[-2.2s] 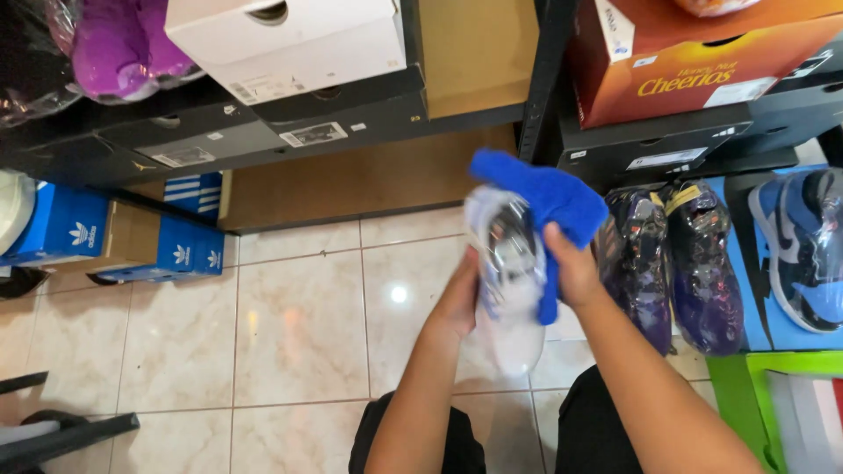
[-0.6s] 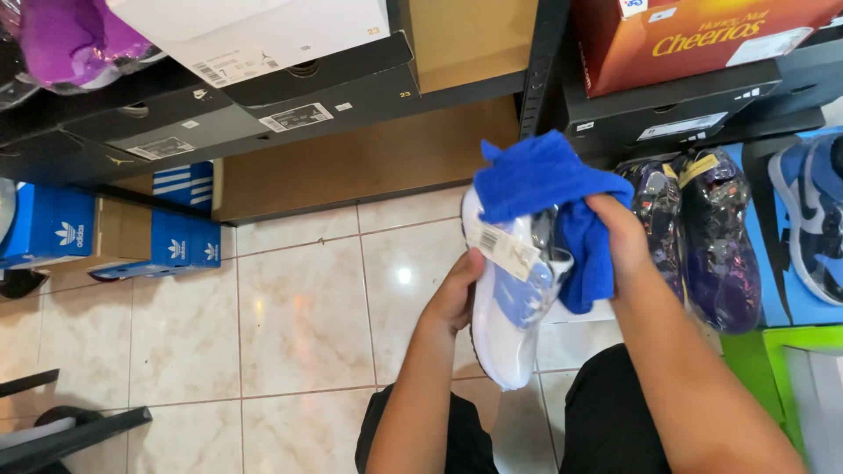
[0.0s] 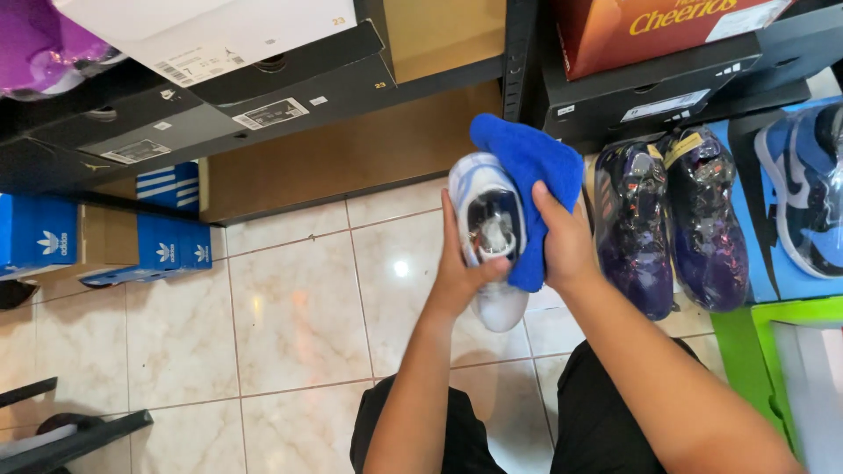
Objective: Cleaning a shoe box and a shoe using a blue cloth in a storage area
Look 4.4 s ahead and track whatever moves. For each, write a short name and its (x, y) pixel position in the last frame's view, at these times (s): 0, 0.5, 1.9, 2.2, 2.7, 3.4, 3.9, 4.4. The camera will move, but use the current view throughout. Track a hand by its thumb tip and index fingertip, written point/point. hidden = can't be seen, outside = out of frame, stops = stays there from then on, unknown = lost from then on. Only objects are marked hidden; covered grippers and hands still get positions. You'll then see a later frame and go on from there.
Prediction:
white and blue wrapped sneaker: (491, 240) (472, 208) (383, 213) (392, 242) (426, 258) (447, 276) (478, 319) (478, 319)
blue cloth: (537, 178) (539, 169) (522, 260) (542, 217) (532, 209) (514, 241) (474, 250) (505, 229)
white Jordan shoe box: (545, 298) (545, 298) (545, 298) (545, 298) (504, 229) (492, 262) (500, 272) (500, 272)
left hand: (518, 264)/(444, 190) (486, 215)/(419, 187) (354, 205)/(373, 190) (372, 221)/(387, 222) (413, 243)/(404, 221) (435, 274)/(426, 241) (477, 327)/(487, 286) (480, 329)/(487, 290)
right hand: (537, 180)/(534, 172) (514, 197)/(509, 195) (535, 248)/(507, 219) (545, 262)/(522, 228) (544, 255)/(526, 221) (505, 280)/(490, 256) (495, 279)/(463, 263) (478, 230)/(480, 218)

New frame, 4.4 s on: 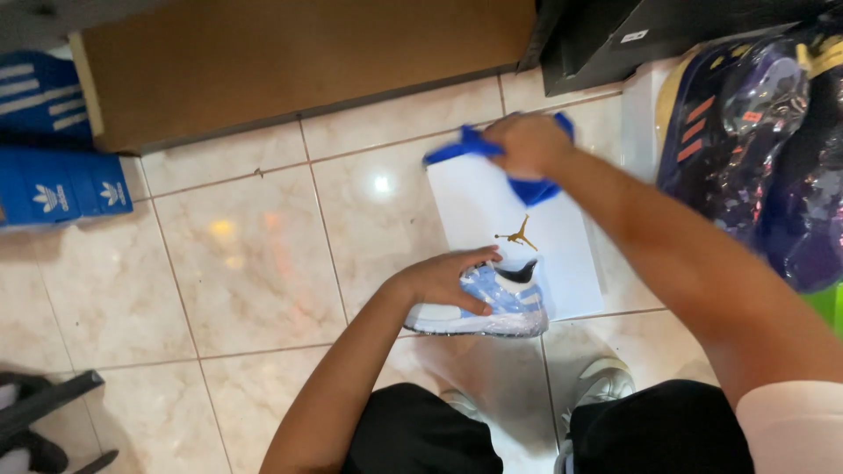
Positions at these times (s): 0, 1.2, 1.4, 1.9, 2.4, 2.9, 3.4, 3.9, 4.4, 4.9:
white and blue wrapped sneaker: (487, 300) (490, 291) (486, 291) (481, 278) (458, 258) (443, 225) (422, 201) (433, 197) (597, 201) (584, 196)
blue cloth: (520, 165) (600, 255) (583, 199) (587, 270) (532, 289) (520, 288) (502, 285) (527, 220) (509, 315) (513, 293)
white Jordan shoe box: (516, 234) (521, 222) (532, 227) (518, 233) stops
left hand: (492, 319)/(498, 256) (489, 308)/(493, 244) (482, 310)/(487, 250) (472, 286)/(474, 236) (451, 266)/(446, 214) (442, 222)/(425, 184) (400, 183)/(395, 159) (415, 183)/(408, 153) (590, 242)/(539, 162) (500, 349)/(532, 321)
right hand: (485, 165)/(488, 147) (588, 248)/(583, 249) (568, 198)/(564, 203) (567, 324)/(572, 317) (534, 326)/(507, 313) (534, 326)/(503, 312) (509, 331)/(478, 311) (483, 257)/(469, 234) (621, 262)/(565, 208) (616, 207)/(557, 184)

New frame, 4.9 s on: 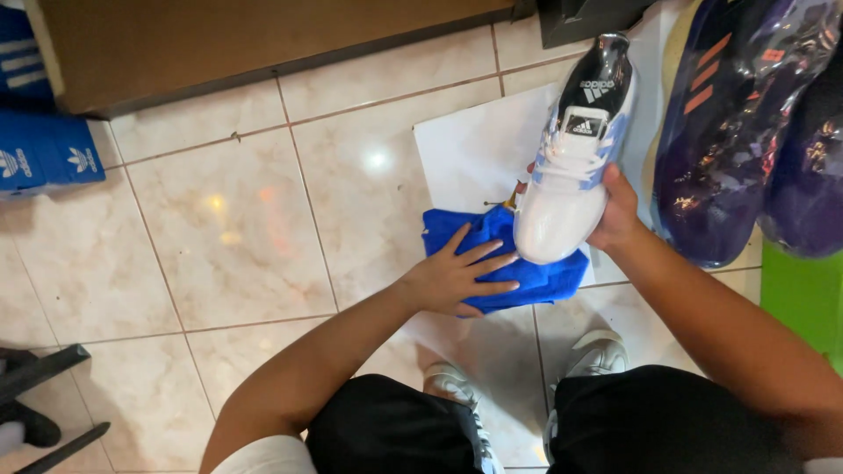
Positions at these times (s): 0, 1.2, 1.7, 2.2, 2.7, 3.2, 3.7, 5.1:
white and blue wrapped sneaker: (576, 151) (560, 161) (546, 128) (535, 159) (519, 167) (521, 166) (526, 171) (634, 220)
blue cloth: (501, 259) (422, 217) (393, 127) (486, 297) (520, 300) (564, 294) (459, 299) (454, 147)
white Jordan shoe box: (494, 191) (497, 199) (488, 172) (483, 154) stops
left hand: (487, 317)/(520, 288) (437, 199)/(425, 178) (391, 130)/(390, 118) (472, 315)/(474, 290) (480, 287)/(484, 282) (527, 276)/(544, 285) (432, 276)/(437, 284) (460, 132)/(445, 94)
right hand: (610, 162)/(547, 141) (590, 173)/(528, 151) (564, 151)/(537, 135) (545, 179)/(525, 167) (527, 202)/(516, 188) (531, 199)/(519, 188) (532, 202)/(520, 189) (661, 233)/(613, 223)

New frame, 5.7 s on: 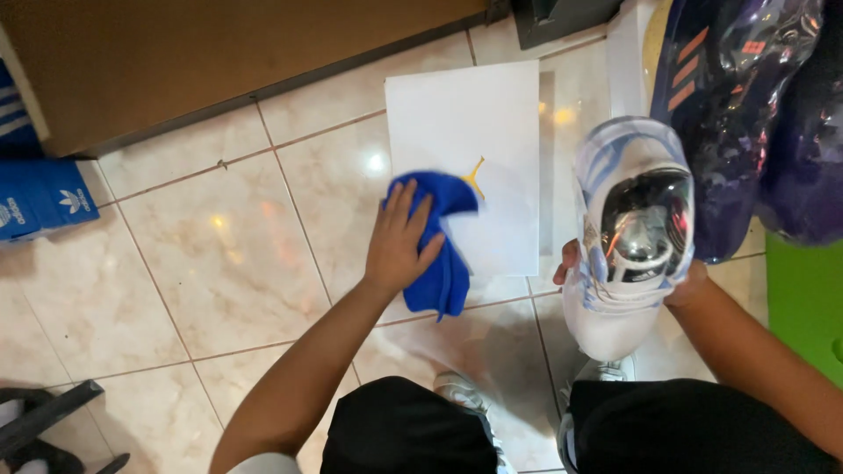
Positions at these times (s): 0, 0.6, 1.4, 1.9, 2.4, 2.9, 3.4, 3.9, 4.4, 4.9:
white and blue wrapped sneaker: (628, 237) (534, 192) (462, 179) (462, 179) (481, 233) hidden hidden hidden hidden hidden
blue cloth: (437, 237) (436, 199) (381, 256) (402, 274) (401, 346) hidden hidden hidden hidden hidden
white Jordan shoe box: (469, 175) (469, 175) (469, 175) (482, 179) (511, 214) hidden hidden hidden hidden hidden
left hand: (449, 237)/(440, 198) (412, 154)/(424, 146) (389, 191)/(385, 165) (453, 190)/(426, 176) (456, 261)/(424, 231) unknown
right hand: (615, 223)/(562, 203) (558, 194)/(527, 173) (519, 161)/(550, 119) (496, 189)/(553, 132) (514, 248)/(586, 157) unknown

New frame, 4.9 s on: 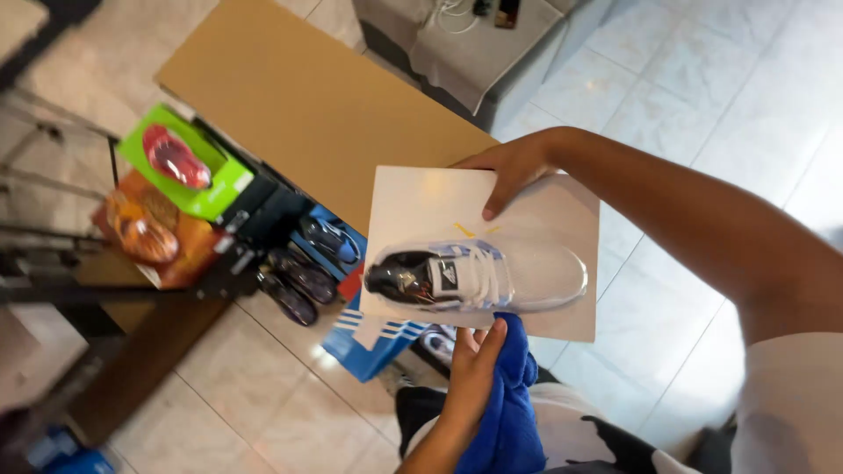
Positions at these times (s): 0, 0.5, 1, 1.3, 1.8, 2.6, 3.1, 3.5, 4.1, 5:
white and blue wrapped sneaker: (474, 276) (514, 246) (508, 241) (502, 239) (511, 233) (521, 223) (514, 224) (514, 214) (508, 229) (508, 229)
blue cloth: (507, 402) (543, 387) (404, 386) (408, 376) (487, 409) (485, 396) (480, 396) (480, 400) (436, 425) (387, 467)
white Jordan shoe box: (483, 250) (495, 222) (490, 219) (481, 215) (480, 222) (491, 215) (500, 215) (503, 209) (494, 235) (494, 235)
left hand: (500, 321)/(492, 299) (542, 295)/(520, 289) (387, 309)/(373, 288) (413, 284)/(402, 275) (474, 324)/(463, 303) (483, 305)/(466, 288) (487, 312)/(459, 291) (486, 314)/(455, 290) (384, 402)/(406, 384) outside/(373, 440)
right hand: (490, 221)/(443, 191) (481, 193)/(432, 176) (623, 218)/(618, 185) (579, 203)/(589, 183) (553, 183)/(554, 146) (559, 166)/(568, 136) (531, 253)/(515, 188) (534, 243)/(520, 180) (457, 461)/(426, 346) (395, 473)/(381, 438)

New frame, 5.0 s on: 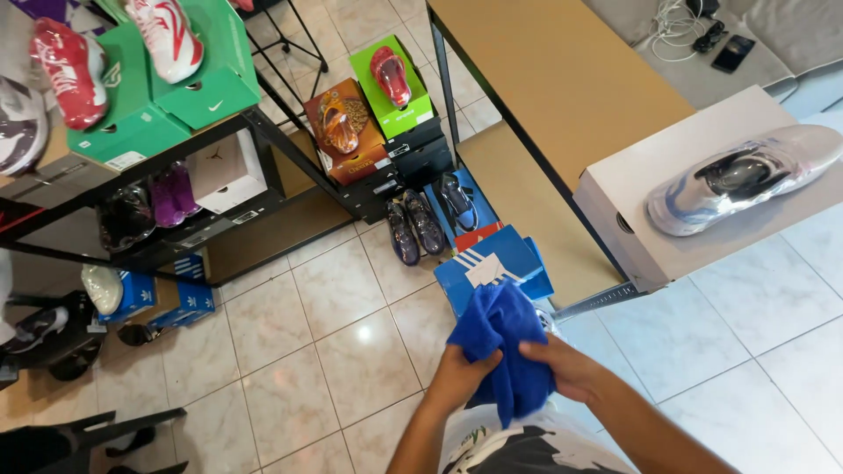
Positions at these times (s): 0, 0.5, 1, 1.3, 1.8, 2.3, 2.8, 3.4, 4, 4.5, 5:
blue cloth: (504, 349) (534, 374) (379, 326) (340, 325) (399, 299) (384, 254) (379, 253) (369, 262) (399, 288) (453, 328) (528, 273)
left hand: (502, 351)/(495, 328) (504, 370)/(499, 383) (337, 329)/(309, 295) (316, 306)/(336, 297) (388, 303)/(391, 284) (365, 227)/(381, 234) (374, 240)/(386, 224) (379, 241)/(387, 246) (387, 258)/(400, 255) (411, 268)/(413, 263) (461, 274)/(449, 279)
right hand: (522, 348)/(501, 331) (544, 384)/(548, 353) (372, 328)/(401, 314) (323, 373)/(326, 330) (396, 297)/(411, 297) (384, 253)/(405, 240) (373, 252)/(397, 244) (364, 253)/(385, 251) (389, 284)/(412, 285) (462, 311)/(468, 322) (523, 267)/(543, 268)

